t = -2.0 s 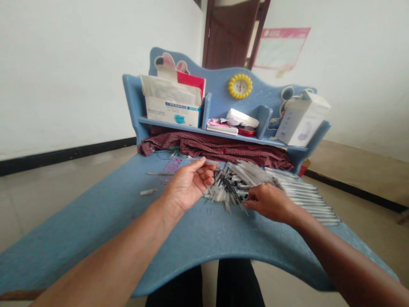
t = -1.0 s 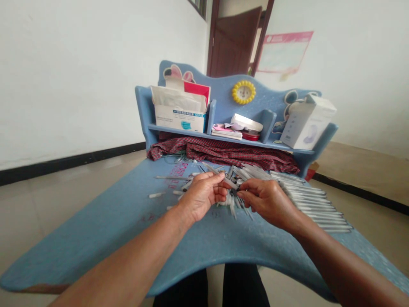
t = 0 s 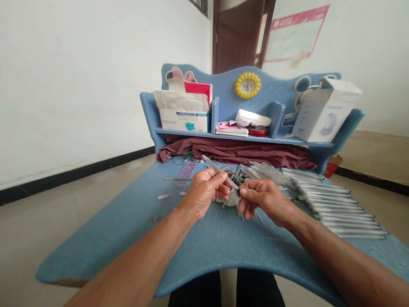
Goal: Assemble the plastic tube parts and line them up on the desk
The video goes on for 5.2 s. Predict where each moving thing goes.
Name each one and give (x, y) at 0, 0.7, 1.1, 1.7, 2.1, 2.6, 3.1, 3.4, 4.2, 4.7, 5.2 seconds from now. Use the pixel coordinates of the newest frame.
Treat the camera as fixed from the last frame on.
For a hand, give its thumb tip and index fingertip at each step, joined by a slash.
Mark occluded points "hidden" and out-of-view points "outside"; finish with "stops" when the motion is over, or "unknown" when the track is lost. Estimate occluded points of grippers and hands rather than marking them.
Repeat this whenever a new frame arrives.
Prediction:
translucent pen barrel: (220, 173) (220, 174) (219, 173) (219, 174) (220, 174) (220, 174) (219, 173) (220, 174) (221, 173) (242, 162) (241, 162)
left hand: (229, 175)/(228, 179) (229, 176)/(226, 179) (229, 176)/(226, 179) (229, 176)/(227, 179) (229, 177)/(227, 179) (229, 176)/(227, 179) (228, 176)/(227, 179) (229, 177)/(228, 179) (231, 179)/(231, 179) (233, 201)/(233, 199) (234, 204)/(237, 204)
right hand: (237, 190)/(241, 202) (236, 191)/(236, 203) (237, 187)/(239, 196) (237, 188)/(238, 196) (237, 186)/(239, 196) (235, 189)/(238, 195) (237, 188)/(238, 196) (237, 187)/(239, 199) (242, 187)/(240, 198) (250, 175)/(254, 184) (251, 176)/(255, 184)

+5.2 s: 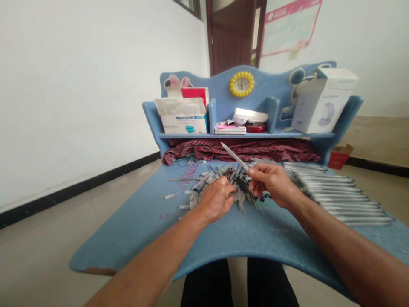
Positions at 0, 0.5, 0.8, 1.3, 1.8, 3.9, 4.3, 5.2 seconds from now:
translucent pen barrel: (237, 159) (235, 166) (234, 171) (234, 176) (226, 176) hidden hidden hidden
left hand: (235, 198)/(238, 198) (219, 176)/(219, 175) (212, 171)/(212, 167) (215, 173)/(216, 174) (211, 171)/(211, 173) (233, 181)/(231, 184) (231, 180)/(229, 184) (223, 172)/(222, 177)
right hand: (247, 171)/(252, 178) (250, 176)/(255, 181) (250, 180)/(256, 184) (251, 184)/(255, 188) (245, 185)/(250, 192) (339, 187)/(331, 186) (276, 189)/(282, 187) (253, 195)/(261, 207)

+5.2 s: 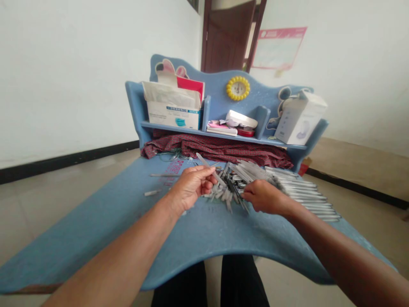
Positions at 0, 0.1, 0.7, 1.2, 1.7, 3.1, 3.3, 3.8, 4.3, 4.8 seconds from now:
translucent pen barrel: (212, 171) (211, 171) (209, 170) (205, 171) (205, 171) (201, 163) (204, 165) (204, 168) (205, 168) (208, 171)
thin black ink refill: hidden (240, 201) (240, 199) (231, 199) (229, 197) hidden hidden hidden hidden hidden
small black end plug: hidden hidden hidden hidden hidden hidden hidden hidden (243, 194) (231, 190)
left hand: (217, 171)/(215, 176) (217, 171)/(215, 176) (216, 171)/(214, 176) (211, 169)/(210, 176) (213, 172)/(211, 178) (200, 161)/(206, 166) (202, 162)/(206, 166) (206, 165)/(211, 171) (209, 166)/(214, 173) (213, 169)/(217, 176)
right hand: (242, 196)/(249, 207) (246, 202)/(251, 210) (249, 208)/(250, 212) (252, 223)/(253, 230) (250, 217)/(250, 225) (247, 195)/(241, 195) (251, 195)/(245, 196) (253, 199)/(252, 202) (248, 196)/(245, 201) (231, 198)/(232, 191)

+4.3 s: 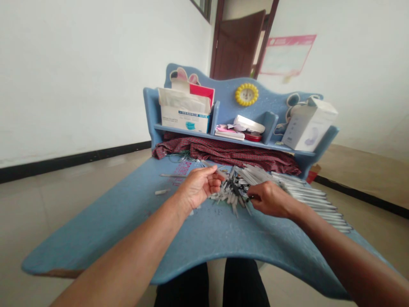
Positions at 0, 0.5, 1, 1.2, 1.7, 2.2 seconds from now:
small black end plug: (250, 197) (239, 191) (231, 184) (232, 183) (233, 183) hidden
left hand: (218, 168)/(222, 175) (221, 171)/(225, 178) (222, 171)/(226, 178) (222, 172)/(227, 178) (223, 173)/(226, 178) (225, 174)/(225, 179)
right hand: (255, 200)/(252, 204) (239, 199)/(239, 193) (233, 190)/(233, 186) (234, 189)/(233, 185) (235, 188)/(233, 187) (235, 188)/(238, 202)

